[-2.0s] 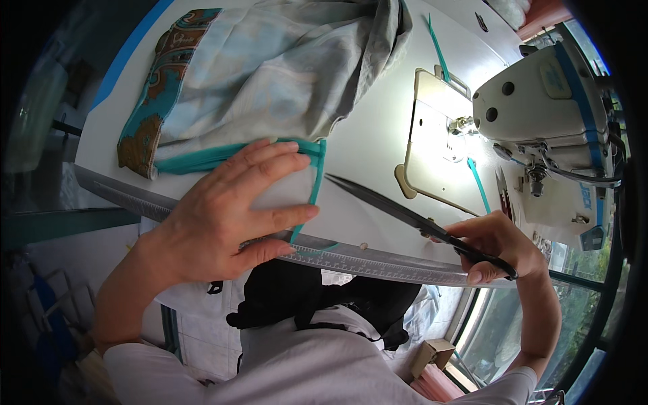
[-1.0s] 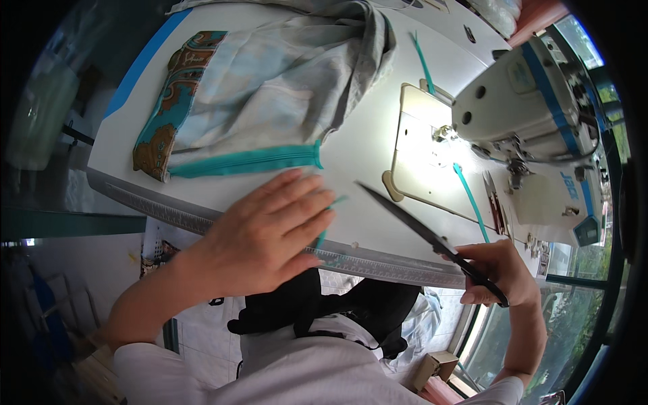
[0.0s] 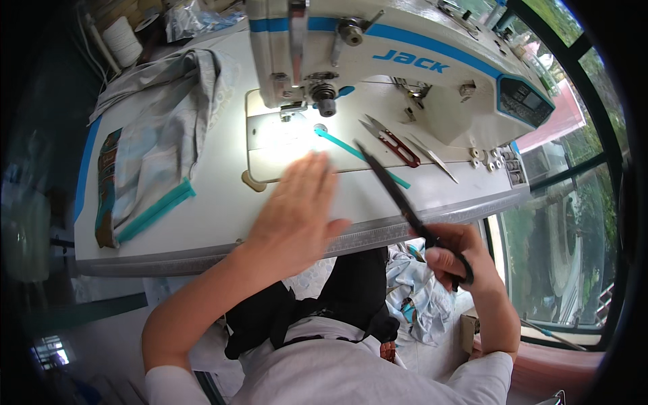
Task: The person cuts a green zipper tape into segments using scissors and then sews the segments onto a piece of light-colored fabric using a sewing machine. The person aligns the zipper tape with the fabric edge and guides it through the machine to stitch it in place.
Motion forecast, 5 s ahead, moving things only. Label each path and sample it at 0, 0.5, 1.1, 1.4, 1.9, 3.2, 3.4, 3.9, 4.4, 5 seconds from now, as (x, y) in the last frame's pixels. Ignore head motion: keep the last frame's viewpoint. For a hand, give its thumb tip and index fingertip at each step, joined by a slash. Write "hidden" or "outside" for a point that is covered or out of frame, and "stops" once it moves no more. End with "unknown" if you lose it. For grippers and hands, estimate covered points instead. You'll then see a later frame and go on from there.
large black scissors: (417, 225) (397, 123) (365, 103) (365, 103) (365, 103) (365, 103) (365, 103) (365, 103) (365, 103) hidden
light patterned garment with green zipper: (162, 144) (162, 144) (144, 152) (142, 153) (90, 130) (205, 231) (205, 229) (205, 228) (195, 216) (189, 205)
left hand: (344, 220)/(332, 170) (270, 207)/(273, 200) (169, 204)/(159, 204) (150, 208)/(141, 193) unknown
right hand: (422, 254)/(414, 238) (377, 124)/(381, 115) (290, 184)/(278, 165) (194, 148)/(182, 145) (86, 144)/(100, 142) (247, 193)/(245, 193) (240, 194)/(241, 195) (249, 192)/(243, 186) (266, 185)/(269, 186) (272, 202)/(274, 199)

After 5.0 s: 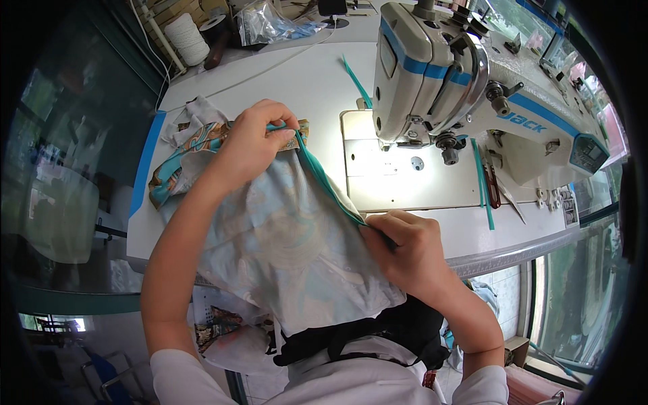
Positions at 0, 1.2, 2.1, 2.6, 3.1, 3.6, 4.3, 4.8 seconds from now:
light patterned garment with green zipper: (273, 223) (257, 231) (266, 264) (263, 253) (272, 255) (259, 258) stops
left hand: (287, 134)/(291, 126) (264, 170)/(281, 176) (262, 231)/(263, 214) (245, 213)/(243, 215) (248, 227)/(249, 228) (246, 207)/(243, 201) (251, 204)/(250, 202) (244, 208)/(246, 208)
right hand: (368, 231)/(369, 229) (314, 201)/(300, 184) (323, 218)/(310, 203) (287, 210)/(287, 205) (268, 201)/(278, 196) (264, 191)/(271, 197) (272, 194)/(266, 170) (280, 203)/(283, 191)

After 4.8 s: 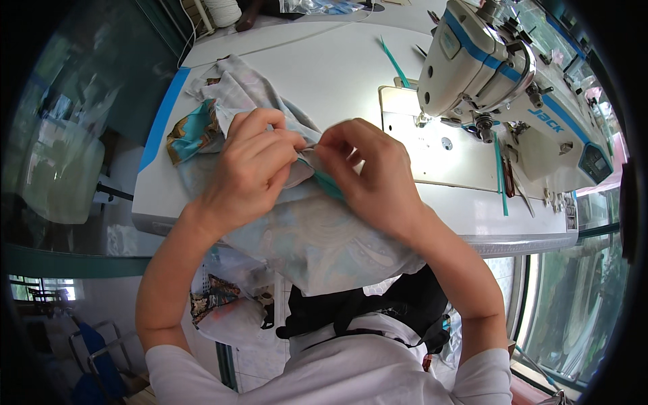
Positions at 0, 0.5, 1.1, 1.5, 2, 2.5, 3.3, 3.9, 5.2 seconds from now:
light patterned garment with green zipper: (294, 213) (287, 212) (289, 208) (344, 203) (363, 208) (360, 214) (346, 191) (340, 195) (335, 181)
left hand: (282, 161)/(287, 159) (285, 156)/(290, 149) (292, 142)/(294, 138) (407, 149)/(403, 142) (406, 159)/(414, 147) (396, 162)/(412, 147) (390, 142)/(394, 134) (400, 163)/(411, 151) (393, 165)/(409, 143)
right hand: (322, 159)/(325, 148) (320, 164)/(321, 161) (321, 155)/(321, 155) (417, 170)/(416, 187) (429, 188)/(429, 179) (430, 184)/(430, 172) (427, 178)/(420, 156) (429, 186)/(425, 169) (428, 187)/(431, 173)

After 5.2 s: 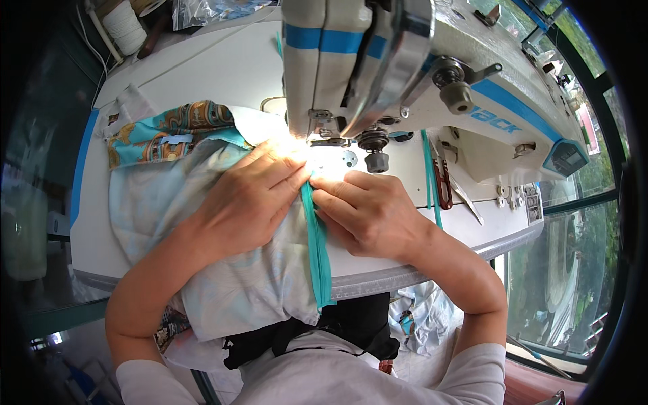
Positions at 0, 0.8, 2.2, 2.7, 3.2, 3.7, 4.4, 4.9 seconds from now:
metal tweezers: (465, 198) (479, 184) (341, 160) (340, 166) (332, 166) (360, 161) (372, 174) (372, 174)
left hand: (285, 198)/(302, 169) (284, 195)/(308, 178) (287, 196)/(311, 173) (284, 194)/(312, 174) (280, 191)/(312, 172) (288, 228)/(312, 204) (279, 270)/(275, 263) (268, 268)/(271, 261)
right hand: (331, 217)/(331, 203) (476, 198)/(474, 187) (363, 181)/(362, 183) (364, 180)/(352, 174) (363, 185)/(345, 174) (372, 173)/(369, 159) (333, 209)/(319, 193) (317, 226)/(305, 215)

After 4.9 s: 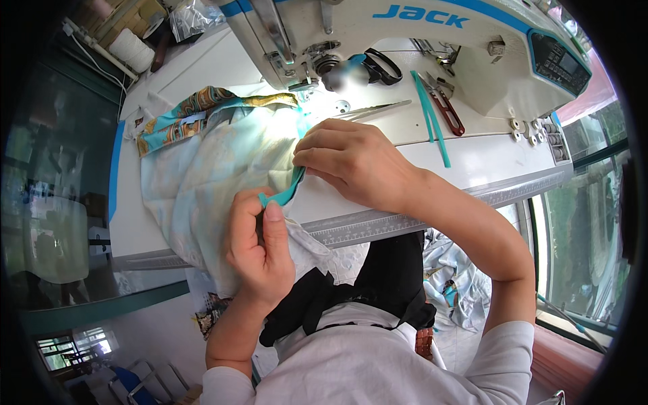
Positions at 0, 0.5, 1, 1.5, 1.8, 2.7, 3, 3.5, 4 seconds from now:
left hand: (271, 208)/(275, 203) (295, 213)/(294, 201) (298, 185)/(313, 151) (299, 185)/(310, 149) (297, 179)/(309, 145) (292, 164)/(303, 136) (290, 178)/(307, 148) (293, 163)/(305, 136) (292, 174)/(307, 146)
right hand: (319, 171)/(306, 160) (336, 203)/(324, 188) (337, 217)/(323, 198) (338, 215)/(323, 196) (336, 209)/(319, 189) (331, 194)/(316, 176) (333, 197)/(317, 178) (330, 182)/(323, 168) (330, 179)/(322, 166)

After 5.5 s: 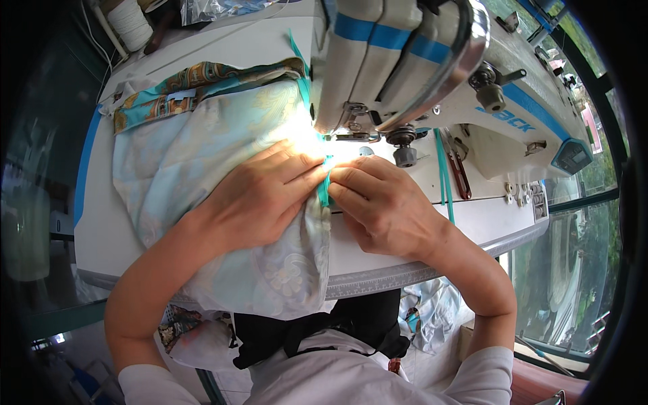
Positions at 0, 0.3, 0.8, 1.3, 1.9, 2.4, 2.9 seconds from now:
metal tweezers: hidden hidden hidden hidden (370, 177) (357, 174) (351, 170)
left hand: (303, 194)/(329, 169) (308, 187)/(329, 165) (295, 120)/(308, 105) (293, 121)/(307, 103) (309, 205)/(318, 194) (311, 196)/(316, 190) (291, 175)/(291, 175)
right hand: (353, 211)/(344, 196) (358, 199)/(340, 183) (359, 214)/(334, 196) (352, 217)/(328, 198) (383, 176)/(387, 168) (376, 187)/(362, 168) (369, 187)/(355, 168)

